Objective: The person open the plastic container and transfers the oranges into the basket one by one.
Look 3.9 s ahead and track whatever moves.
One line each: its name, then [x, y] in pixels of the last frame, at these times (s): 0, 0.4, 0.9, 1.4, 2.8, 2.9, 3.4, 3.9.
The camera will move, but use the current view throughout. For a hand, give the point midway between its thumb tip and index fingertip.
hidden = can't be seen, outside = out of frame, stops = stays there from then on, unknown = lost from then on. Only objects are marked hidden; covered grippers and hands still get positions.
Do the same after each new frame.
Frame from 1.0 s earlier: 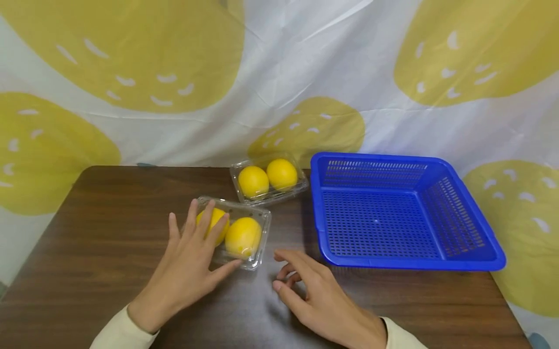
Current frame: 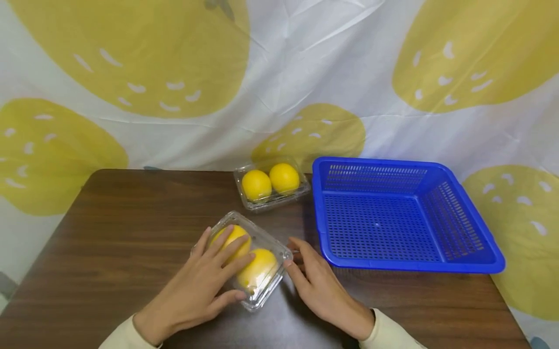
clear plastic clamshell container: [245, 260] [245, 267] [245, 267] [238, 266] [231, 262] [230, 260] [232, 246] [235, 251]
yellow orange: [258, 269] [260, 283] [256, 284] [247, 285] [217, 271] [215, 270] [214, 258] [214, 261]
left hand: [258, 266] [272, 277] [268, 278] [255, 278] [263, 265] [260, 265] [253, 268] [250, 278]

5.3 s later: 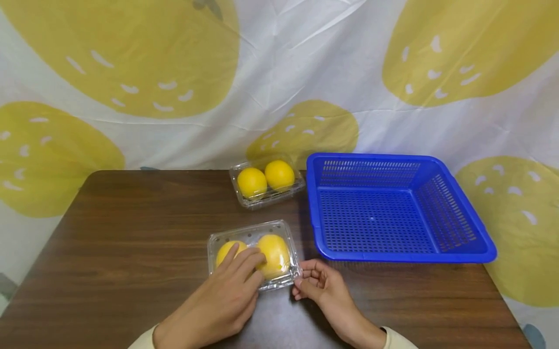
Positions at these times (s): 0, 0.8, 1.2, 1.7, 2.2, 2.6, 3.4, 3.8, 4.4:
left hand: [266, 278] [291, 263] [299, 262] [297, 263] [296, 262] [295, 260] [296, 259] [292, 261] [284, 263]

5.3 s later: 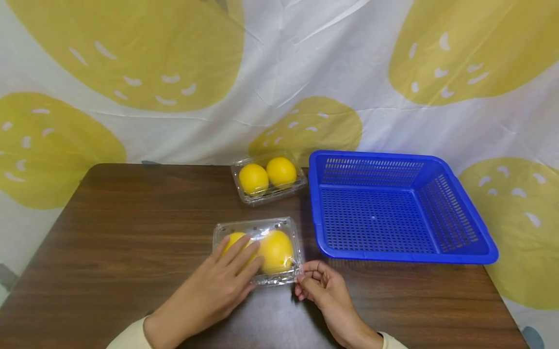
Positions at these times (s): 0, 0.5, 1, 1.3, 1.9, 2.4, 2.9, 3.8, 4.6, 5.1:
left hand: [264, 264] [253, 266] [245, 264] [238, 264] stops
right hand: [298, 270] [298, 270] [298, 270] [298, 270] [298, 270] [299, 269] [299, 263] [300, 267] [266, 286] [249, 282]

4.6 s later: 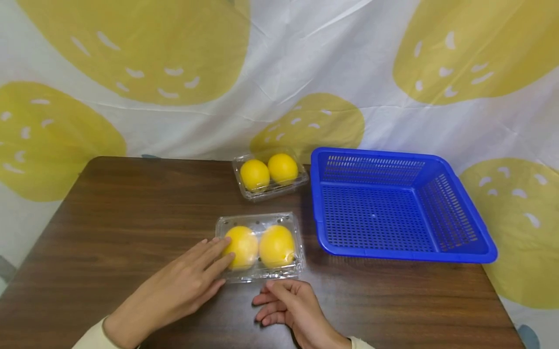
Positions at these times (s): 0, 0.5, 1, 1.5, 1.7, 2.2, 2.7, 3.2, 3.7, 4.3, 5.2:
left hand: [237, 261] [237, 262] [235, 263] [235, 264] [234, 263] [231, 258] [232, 257] [231, 257] [234, 248] [226, 225] [222, 184]
right hand: [266, 281] [250, 277] [243, 275] [240, 275] [239, 275] [240, 275] [240, 276] [240, 276] [240, 275] [240, 277] [242, 280]

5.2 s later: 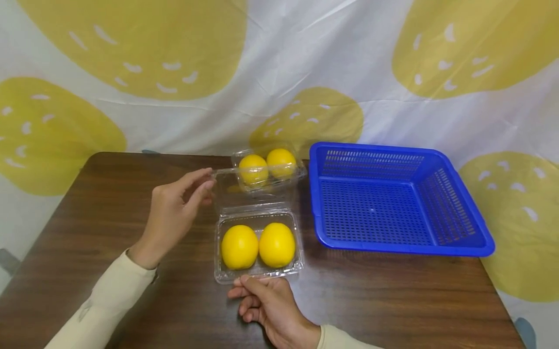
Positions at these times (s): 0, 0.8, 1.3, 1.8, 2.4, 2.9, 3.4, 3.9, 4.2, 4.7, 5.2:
left hand: [220, 179] [225, 188] [229, 206] [236, 233] [242, 241] stops
right hand: [240, 275] [246, 271] [248, 269] [248, 269] [249, 269] [251, 280] [255, 279] [258, 271] [264, 255] [264, 243] [260, 241]

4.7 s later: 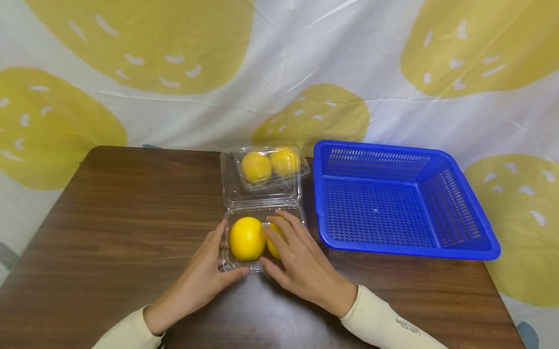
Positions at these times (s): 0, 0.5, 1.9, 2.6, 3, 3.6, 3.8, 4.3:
yellow orange: [247, 238] [247, 238] [247, 239] [244, 235] [247, 235] [251, 233] [255, 229] [266, 221]
right hand: [266, 240] [262, 239] [250, 237] [248, 235] [252, 234] [257, 233] [259, 230] [269, 221]

